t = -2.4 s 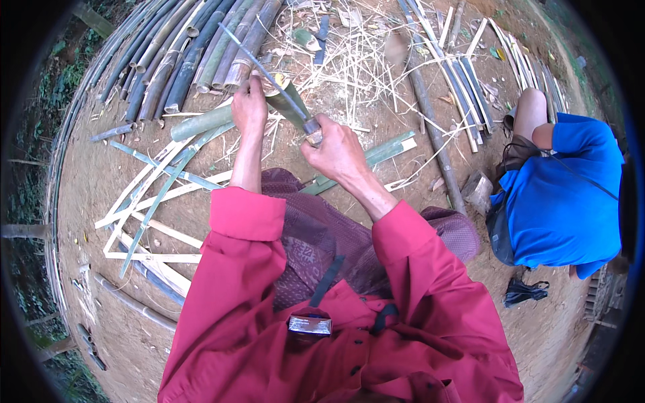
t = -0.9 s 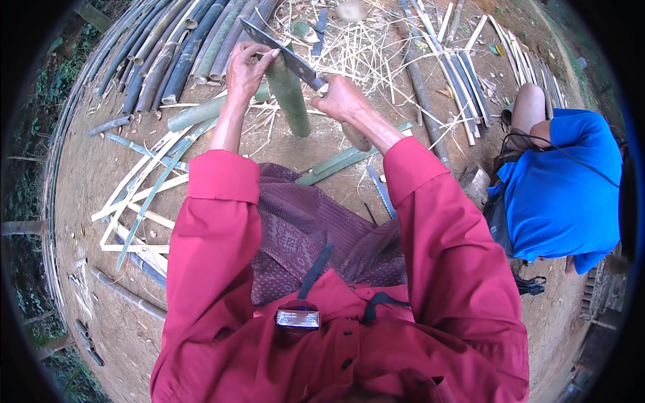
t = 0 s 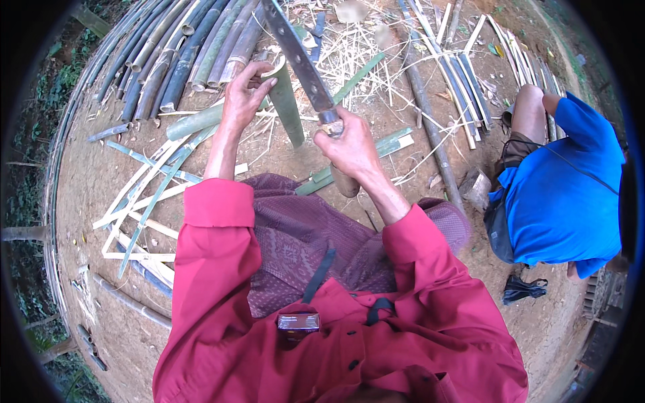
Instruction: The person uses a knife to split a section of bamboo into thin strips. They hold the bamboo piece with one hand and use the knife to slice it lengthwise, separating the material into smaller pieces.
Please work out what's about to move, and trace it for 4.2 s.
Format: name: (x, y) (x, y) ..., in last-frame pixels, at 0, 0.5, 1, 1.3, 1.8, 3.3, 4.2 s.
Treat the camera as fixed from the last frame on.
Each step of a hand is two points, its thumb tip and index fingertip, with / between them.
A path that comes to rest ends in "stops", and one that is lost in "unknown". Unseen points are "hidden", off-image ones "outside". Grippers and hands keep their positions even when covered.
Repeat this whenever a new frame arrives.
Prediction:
large knife with wooden handle: (314, 86) (300, 83) (288, 86) (288, 94) (305, 110) (341, 149) (341, 127)
green bamboo piece: (285, 104) (288, 107) (285, 104) (281, 101) (282, 107) (254, 102) (300, 28)
left hand: (275, 82)/(271, 69) (274, 83)/(272, 70) (286, 105)/(282, 96) (288, 108)/(286, 103) (271, 100)/(255, 85) (243, 52)/(236, 48) (221, 15)/(220, 13)
right hand: (319, 133)/(325, 119) (311, 128)/(317, 114) (309, 138)/(316, 118) (315, 148)/(321, 130) (315, 147)/(319, 135) (343, 170)/(348, 167) (347, 141)/(352, 137)

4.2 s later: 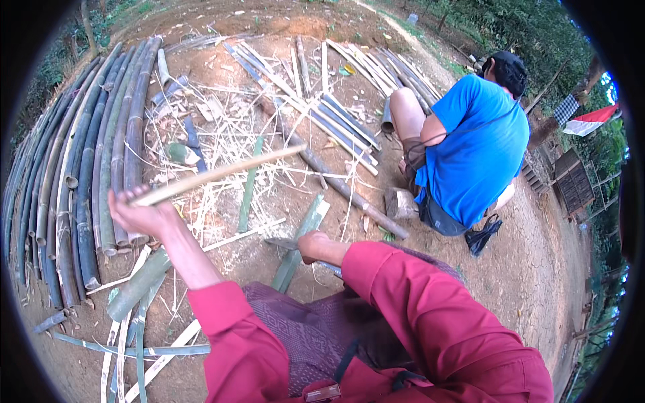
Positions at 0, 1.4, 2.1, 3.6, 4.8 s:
large knife with wooden handle: (289, 245) (340, 235) (349, 219) (316, 207) (316, 207)
green bamboo piece: (217, 174) (284, 187) (270, 166) (299, 132) (307, 176)
green bamboo strip: (250, 184) (250, 184) (254, 170) (250, 120) (275, 194)
pale bamboo strip: hidden (291, 173) (268, 166) (280, 134) (268, 198)
left hand: (115, 193)/(112, 190) (283, 212)/(266, 204) (272, 193)/(260, 186) (325, 146)/(284, 128) (298, 154)/(291, 157)
right hand: (308, 257)/(308, 250) (370, 220)/(363, 217) (373, 215)/(370, 210) (308, 173)/(303, 154) (330, 200)/(321, 193)

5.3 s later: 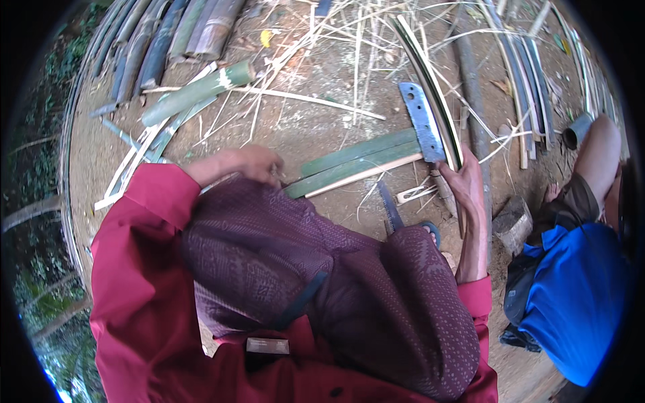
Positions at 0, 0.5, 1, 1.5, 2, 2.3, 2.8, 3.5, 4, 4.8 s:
large knife with wooden handle: (429, 141) (429, 141) (429, 141) (429, 141) (447, 144) (489, 149) outside (189, 75) (175, 81) (169, 86)
green bamboo piece: (433, 101) (256, 126) (308, 164) (343, 170) (359, 180) (272, 158) (97, 165) (80, 185) (65, 221) (66, 194)
green bamboo strip: (433, 101) (295, 112) (331, 180) (330, 169) stops
pale bamboo strip: (433, 101) (299, 111) (314, 156) (325, 158) stops
left hand: (277, 182)/(280, 168) (183, 189)/(179, 199) (186, 183)/(172, 183) (279, 168)/(276, 150) (282, 181)/(290, 166) (205, 158)/(206, 150) (86, 156)/(83, 142) (76, 179)/(64, 175) (60, 206)/(49, 203) (59, 184)/(53, 180)
right hand: (441, 166)/(444, 149) (316, 149)/(314, 132) (339, 170)/(326, 149) (426, 168)/(433, 153) (456, 185)/(466, 173) (466, 189)/(469, 190) (149, 181)/(170, 103) (95, 234)/(105, 192) (76, 262)/(77, 230) (91, 229)/(95, 200)

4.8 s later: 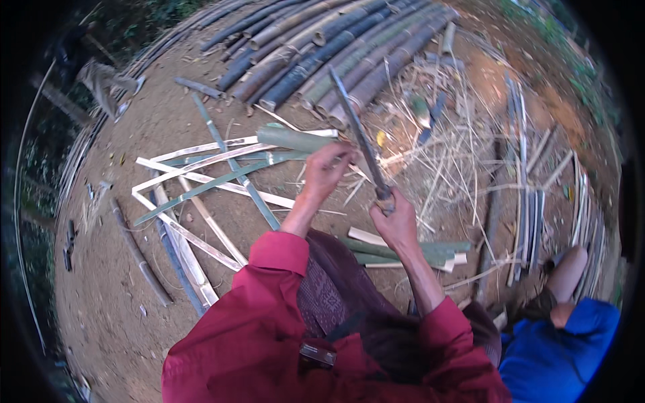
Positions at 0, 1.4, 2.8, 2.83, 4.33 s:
large knife with wooden handle: (366, 151) (405, 219) (370, 194) (361, 195) (378, 171)
green bamboo piece: (361, 171) (386, 168) (391, 174) (390, 178) (408, 178)
left hand: (350, 156)/(351, 149) (360, 145)/(355, 135) (365, 153)/(363, 154) (363, 153)/(361, 155) (390, 164)/(389, 154)
right hand: (379, 210)/(386, 199) (409, 242)/(414, 240) (390, 228)/(398, 220) (389, 229)/(396, 220) (399, 222)/(405, 212)

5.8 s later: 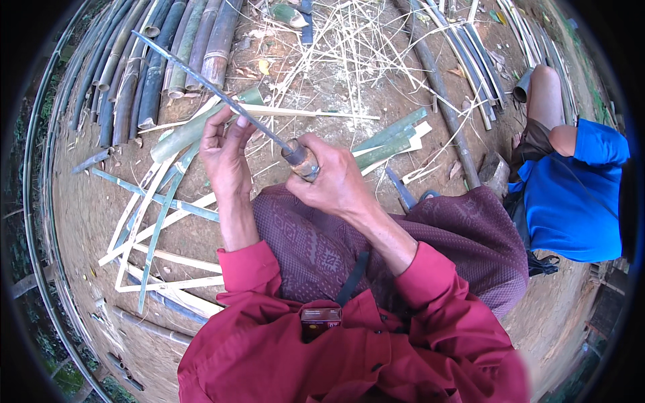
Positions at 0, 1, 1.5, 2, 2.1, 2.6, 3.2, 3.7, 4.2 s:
large knife with wooden handle: (242, 113) (339, 136) (335, 137) (237, 124) (232, 127) (231, 132) (285, 136) (336, 141) (336, 149)
green bamboo piece: (274, 111) (280, 102) (263, 123) (260, 136) (258, 137) (258, 136) (248, 124) (254, 121) (255, 130)
left hand: (241, 119)/(231, 108) (233, 111)/(225, 96) (213, 120)/(206, 113) (221, 133)/(216, 125) (220, 135)/(215, 127) (223, 136)/(218, 131) (199, 126)/(195, 123) (190, 125)/(190, 125) (181, 138)/(193, 134)
right hand: (294, 176)/(297, 152) (352, 170)/(360, 163) (344, 171)/(351, 163) (287, 200)/(293, 173) (286, 200)/(291, 174) (282, 202)/(287, 177) (318, 178)/(322, 164) (348, 169)/(355, 169) (349, 176)/(355, 169)

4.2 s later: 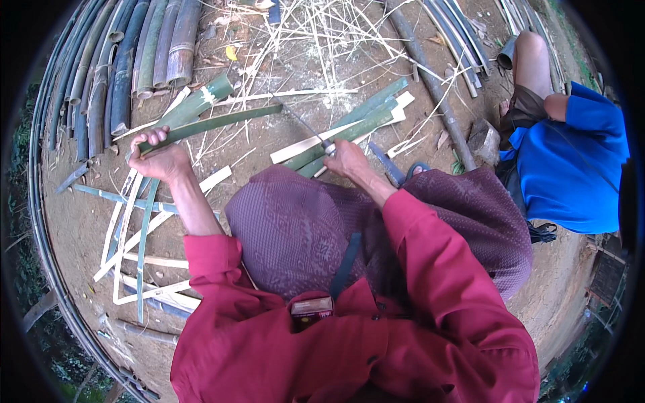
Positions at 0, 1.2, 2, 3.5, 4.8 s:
large knife with wooden handle: (310, 131) (295, 132) (292, 167) (299, 168) (314, 154)
green bamboo piece: (212, 123) (170, 189) (150, 247) hidden (219, 186)
long pale bamboo strip: (159, 220) (159, 220) (159, 220) (202, 254) (173, 264)
left hand: (132, 148)/(144, 141) (146, 199)/(151, 189) (117, 244)/(123, 234) (202, 270)/(200, 268) (223, 191)/(210, 190)
right hand: (328, 159)/(333, 150) (324, 152)/(331, 143) (323, 189)/(332, 180) (328, 188)/(337, 180) (339, 175)/(348, 164)

